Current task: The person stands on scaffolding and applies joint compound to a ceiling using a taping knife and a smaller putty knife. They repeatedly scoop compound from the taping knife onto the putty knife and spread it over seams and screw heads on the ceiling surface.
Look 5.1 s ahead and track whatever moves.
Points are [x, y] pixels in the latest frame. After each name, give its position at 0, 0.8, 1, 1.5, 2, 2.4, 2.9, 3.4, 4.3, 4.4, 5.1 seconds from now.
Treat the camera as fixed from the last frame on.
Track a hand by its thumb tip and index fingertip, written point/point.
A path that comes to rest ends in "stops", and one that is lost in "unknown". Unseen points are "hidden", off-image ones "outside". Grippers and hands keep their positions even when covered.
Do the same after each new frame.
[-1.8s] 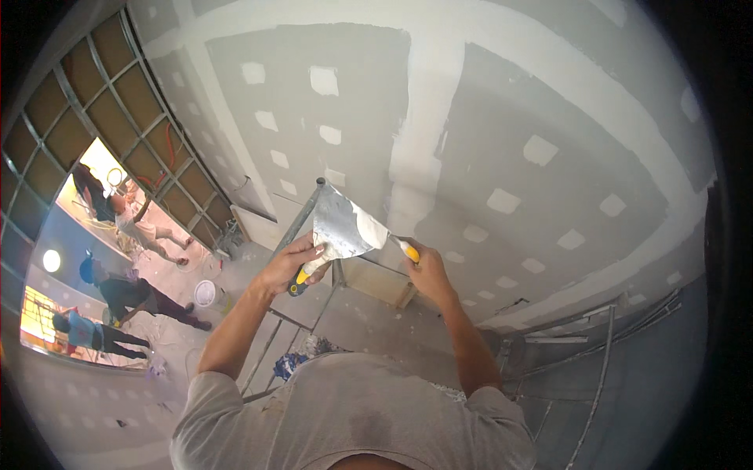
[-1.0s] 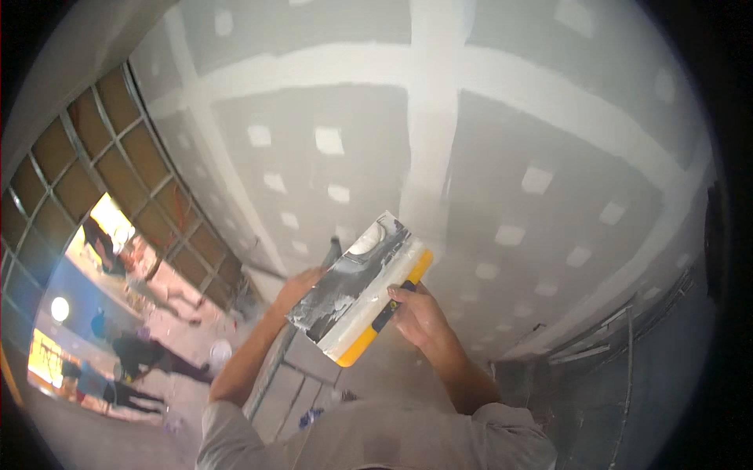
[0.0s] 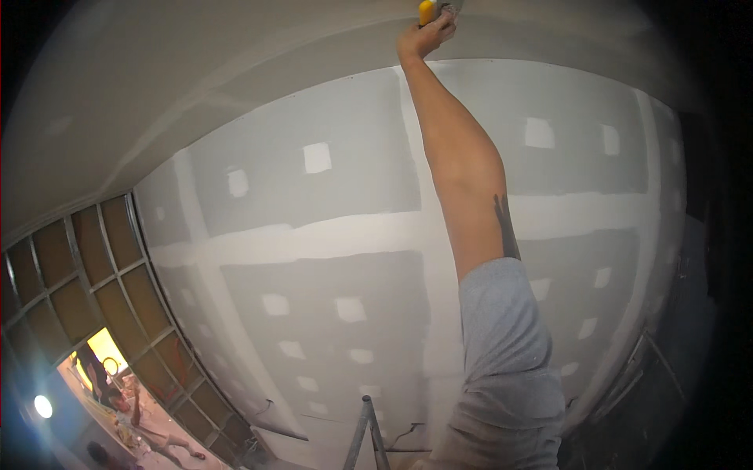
small putty knife with yellow and blue handle: hidden [238, 412] [283, 391] [316, 433] [302, 443] [319, 426] [220, 423] hidden hidden hidden hidden
wide taping knife with yellow and black grip: [435, 9] [281, 230] [329, 355] [370, 392] outside [343, 457] [451, 151] [423, 5] [536, 30] [549, 26] [485, 3]
left hand: outside [233, 419]/[238, 412] [278, 406]/[287, 404] [311, 444]/[317, 441] [314, 461]/[307, 456] [321, 443]/[320, 420] [220, 439]/[216, 423] outside [142, 452]/[141, 455] [149, 459]/[148, 460] outside
right hand: [418, 25]/[443, 8] [301, 247]/[299, 233] [327, 363]/[312, 349] [381, 399]/[363, 392] [400, 454]/[390, 446] [368, 441]/[361, 430] [442, 168]/[458, 150] [406, 19]/[430, 4] [536, 23]/[542, 18] [542, 22]/[549, 16] [468, 17]/[494, 3]

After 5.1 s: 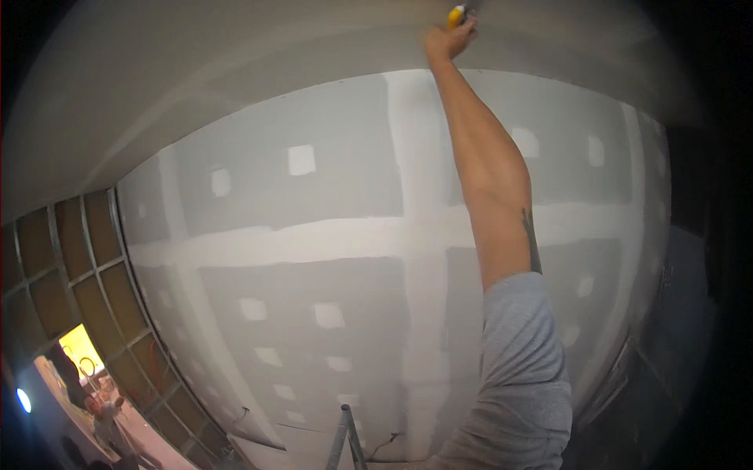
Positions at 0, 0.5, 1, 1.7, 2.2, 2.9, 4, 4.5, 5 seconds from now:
small putty knife with yellow and blue handle: hidden hidden [228, 408] [265, 419] hidden hidden hidden hidden [232, 440]
wide taping knife with yellow and black grip: [461, 14] [333, 26] [258, 353] [369, 423] [325, 436] [416, 21] [383, 10] [231, 79] [271, 431]
left hand: outside outside [221, 419]/[227, 415] [276, 434]/[276, 431] [290, 435]/[293, 415] [128, 458]/[117, 447] outside outside [239, 447]/[247, 446]
right hand: [444, 28]/[470, 14] [331, 45]/[347, 19] [262, 366]/[240, 339] [391, 416]/[387, 407] [355, 423]/[346, 412] [394, 33]/[412, 19] [370, 31]/[394, 11] [228, 104]/[234, 83] [299, 441]/[275, 447]

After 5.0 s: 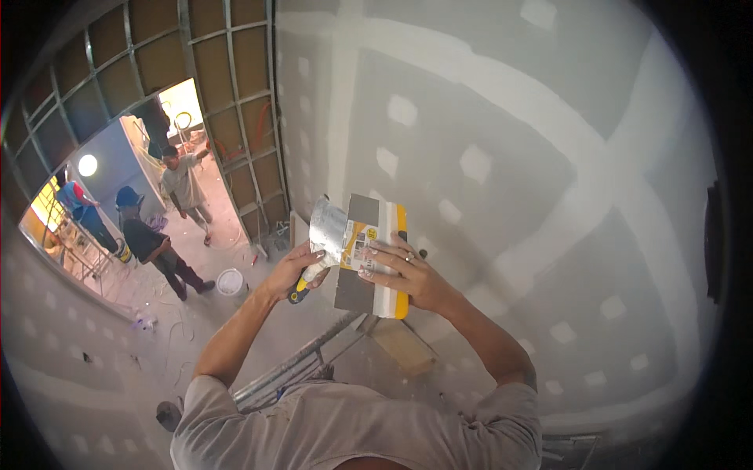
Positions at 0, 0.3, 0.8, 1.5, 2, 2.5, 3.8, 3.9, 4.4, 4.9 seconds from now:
small putty knife with yellow and blue handle: [321, 244] [339, 257] [338, 269] [127, 233] hidden hidden [252, 173] [244, 175] [229, 189] [214, 203]
wide taping knife with yellow and black grip: [373, 258] [426, 245] [361, 303] outside hidden outside [409, 75] [430, 51] hidden outside
left hand: [324, 256]/[333, 257] [327, 263]/[334, 267] [316, 280]/[341, 261] [126, 263]/[123, 250] [150, 320]/[149, 316] [159, 300]/[158, 294] [250, 185]/[256, 169] [245, 188]/[250, 173] [194, 255]/[196, 256] [208, 214]/[214, 209]
right hand: [392, 283]/[367, 279] [426, 267]/[418, 250] [399, 292]/[389, 279] outside unknown

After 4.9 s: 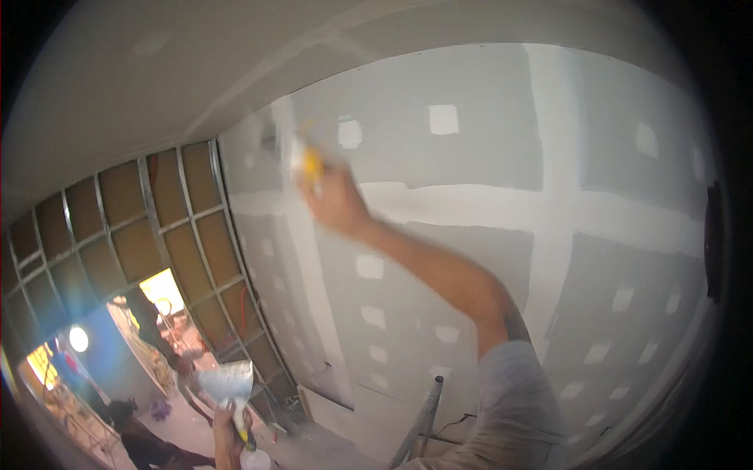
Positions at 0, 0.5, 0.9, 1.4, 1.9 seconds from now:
small putty knife with yellow and blue handle: [233, 395] [274, 338] [327, 349] [310, 345] [287, 353]
wide taping knife with yellow and black grip: [296, 153] [389, 291] [408, 335] [416, 330] [380, 384]
left hand: [230, 406]/[234, 400] [270, 349]/[279, 349] [321, 355]/[327, 363] [313, 362]/[315, 365] [298, 364]/[295, 357]
right hand: [293, 177]/[292, 168] [407, 295]/[402, 283] [406, 342]/[394, 330] [431, 328]/[428, 318] [396, 386]/[390, 374]

